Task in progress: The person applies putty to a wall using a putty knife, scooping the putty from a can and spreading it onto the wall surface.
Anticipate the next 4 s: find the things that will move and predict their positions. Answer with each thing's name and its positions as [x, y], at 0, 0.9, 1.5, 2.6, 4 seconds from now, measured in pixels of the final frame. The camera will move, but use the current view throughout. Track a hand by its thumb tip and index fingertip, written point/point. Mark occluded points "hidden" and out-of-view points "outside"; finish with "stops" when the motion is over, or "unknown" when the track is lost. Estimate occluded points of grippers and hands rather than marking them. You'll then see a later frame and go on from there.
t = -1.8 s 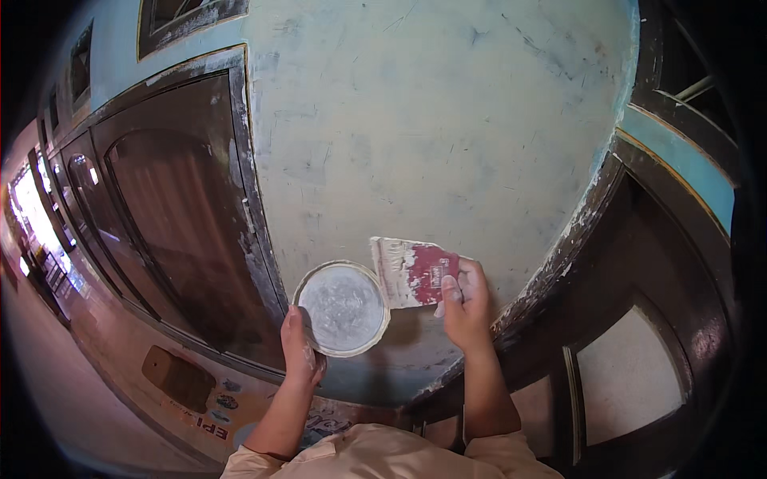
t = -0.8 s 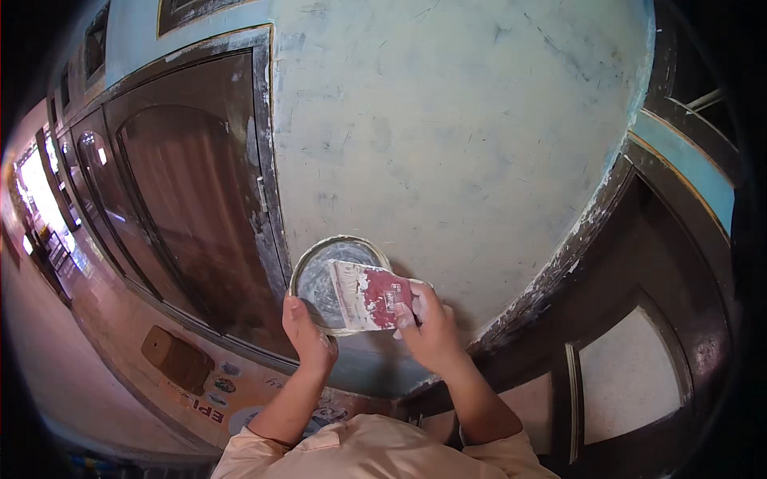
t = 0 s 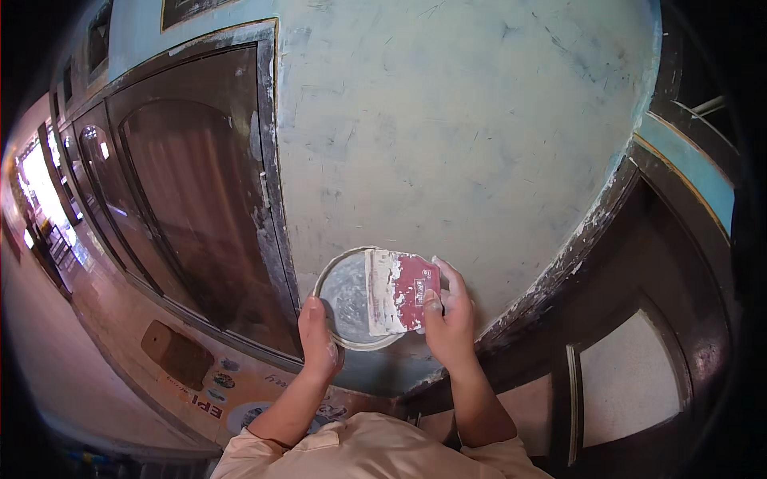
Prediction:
round putty-smeared can lid: [361, 298] [382, 321] [383, 330] [366, 300] [358, 304]
red putty knife: [403, 292] [391, 316] [383, 324] [394, 292] [412, 301]
left hand: [309, 298]/[327, 288] [335, 296]/[357, 296] [342, 297]/[367, 301] [316, 300]/[334, 290] [308, 307]/[322, 290]
right hand: [428, 294]/[435, 260] [423, 309]/[413, 278] [405, 314]/[385, 287] [419, 295]/[424, 272] [432, 311]/[424, 299]

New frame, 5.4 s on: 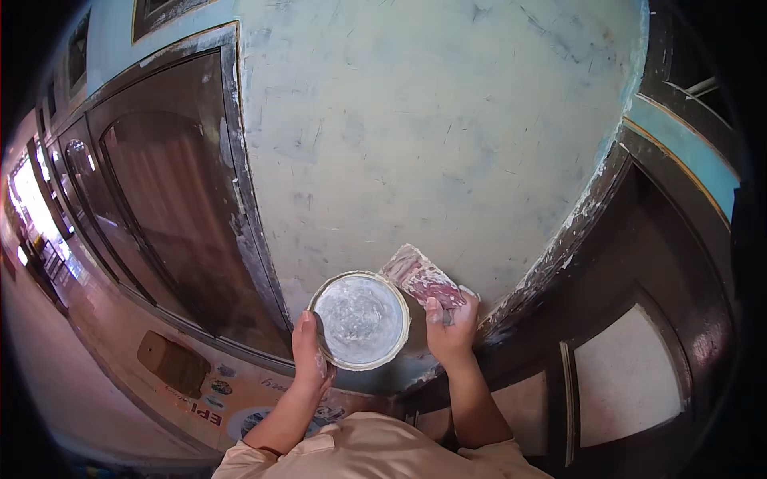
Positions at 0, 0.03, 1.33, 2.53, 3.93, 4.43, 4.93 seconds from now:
round putty-smeared can lid: [358, 320] [358, 320] [346, 306] [363, 311] [339, 303] [321, 305] [315, 305]
red putty knife: [423, 279] [423, 280] [440, 271] [404, 276] outside outside outside
left hand: [305, 312]/[325, 304] [305, 312]/[325, 304] [294, 306]/[309, 290] [315, 306]/[328, 293] [293, 299]/[312, 290] [276, 303]/[297, 294] [269, 301]/[289, 293]
right hand: [428, 303]/[450, 287] [427, 304]/[449, 289] [449, 296]/[460, 282] [418, 293]/[409, 304] outside outside outside

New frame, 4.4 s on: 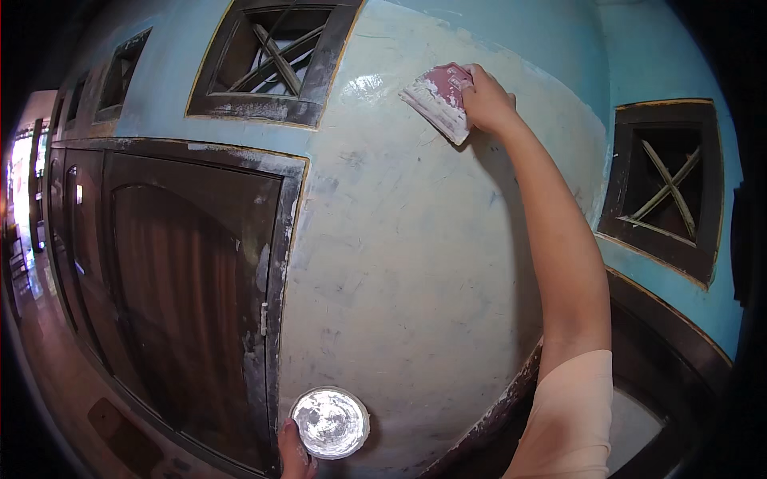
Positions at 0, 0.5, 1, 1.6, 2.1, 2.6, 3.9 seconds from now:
round putty-smeared can lid: [330, 423] [323, 423] [317, 422] [313, 425] [311, 427] [318, 428] [349, 414]
red putty knife: [441, 99] [443, 95] [458, 96] [457, 98] [488, 95] [476, 112] [422, 376]
left hand: [286, 418]/[304, 412] [278, 416]/[295, 410] [273, 415]/[292, 409] [270, 417]/[290, 410] [266, 420]/[286, 413] [272, 419]/[293, 413] [302, 405]/[320, 400]
right hand: [470, 86]/[468, 71] [473, 83]/[474, 69] [482, 82]/[482, 70] [483, 83]/[487, 74] [506, 84]/[509, 78] [501, 102]/[502, 99] [439, 391]/[434, 381]

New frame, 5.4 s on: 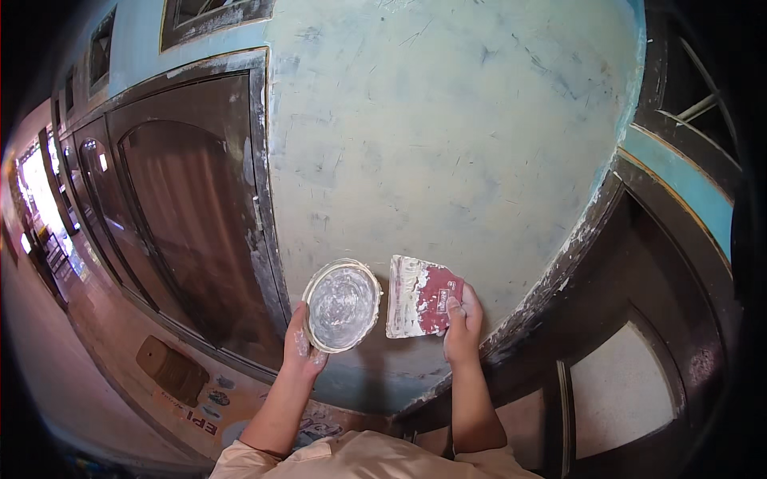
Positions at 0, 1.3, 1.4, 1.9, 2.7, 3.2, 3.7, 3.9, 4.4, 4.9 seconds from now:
round putty-smeared can lid: [342, 305] [322, 294] [320, 292] [318, 295] [316, 299] [311, 301] [303, 302] [302, 303] [306, 302] [311, 302]
red putty knife: [423, 297] [375, 331] [380, 327] [416, 305] [448, 243] outside outside outside outside outside
left hand: [301, 303]/[322, 295] [284, 301]/[302, 289] [282, 300]/[300, 288] [278, 303]/[296, 289] [273, 305]/[294, 291] [269, 309]/[288, 294] [262, 311]/[281, 297] [261, 310]/[281, 296] [265, 308]/[286, 295] [271, 307]/[291, 294]
right hand: [449, 299]/[444, 279] [396, 338]/[396, 322] [402, 331]/[401, 320] [438, 317]/[429, 314] [476, 247]/[489, 210] outside outside outside outside outside

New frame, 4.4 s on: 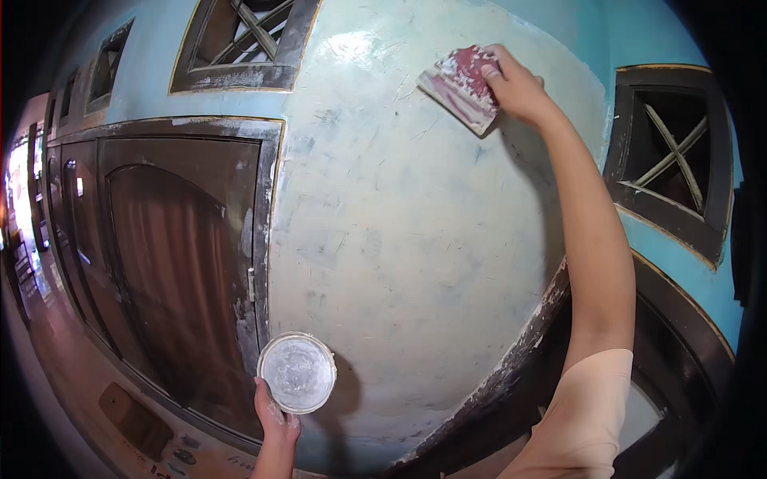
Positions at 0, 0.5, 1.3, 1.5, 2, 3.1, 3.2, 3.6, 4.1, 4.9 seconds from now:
round putty-smeared can lid: [296, 372] [302, 373] [305, 372] [307, 374] [318, 387] [309, 403] [305, 402] [306, 402] [316, 404] [321, 403]
red putty knife: [461, 86] [483, 82] [487, 75] [431, 100] [463, 82] [397, 38] [387, 40] [413, 30] [412, 26] [377, 85]
left hand: [256, 377]/[275, 365] [262, 376]/[281, 364] [264, 375]/[283, 364] [265, 377]/[285, 366] [275, 384]/[294, 376] [267, 398]/[285, 391] [263, 398]/[281, 391] [264, 397]/[283, 390] [274, 397]/[291, 390] [280, 395]/[298, 390]
right hand: [487, 70]/[485, 54] [501, 67]/[501, 52] [505, 62]/[506, 48] [456, 77]/[455, 60] [483, 72]/[487, 57] [407, 21]/[411, 12] [400, 18]/[403, 9] [429, 12]/[439, 5] [427, 9]/[440, 4] [402, 63]/[410, 52]

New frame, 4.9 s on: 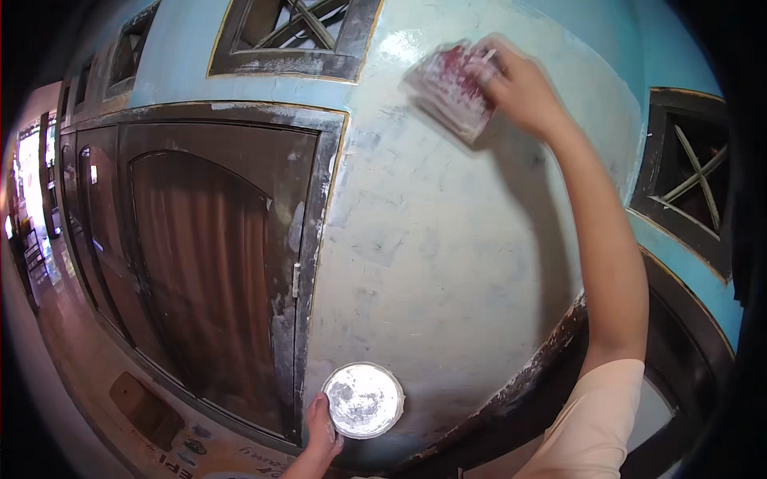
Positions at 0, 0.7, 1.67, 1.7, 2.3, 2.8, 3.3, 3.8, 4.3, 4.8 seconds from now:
round putty-smeared can lid: [362, 400] [375, 409] [391, 410] [390, 409] [398, 409] [405, 411] [404, 412] stops
red putty knife: [453, 87] [505, 152] [628, 94] [625, 91] [576, 141] [578, 155] [600, 168] [572, 173] [593, 132] [581, 142]
left hand: [321, 392]/[338, 386] [333, 398]/[350, 395] [353, 401]/[370, 396] [353, 401]/[370, 396] [359, 402]/[376, 396] stops
right hand: [481, 70]/[486, 59] [533, 133]/[541, 125] [641, 116]/[638, 100] [637, 114]/[633, 98] [583, 168]/[577, 147] [581, 185]/[577, 171] [599, 189]/[605, 168] [586, 171]/[589, 156] [602, 151]/[595, 130] [586, 169]/[580, 148]

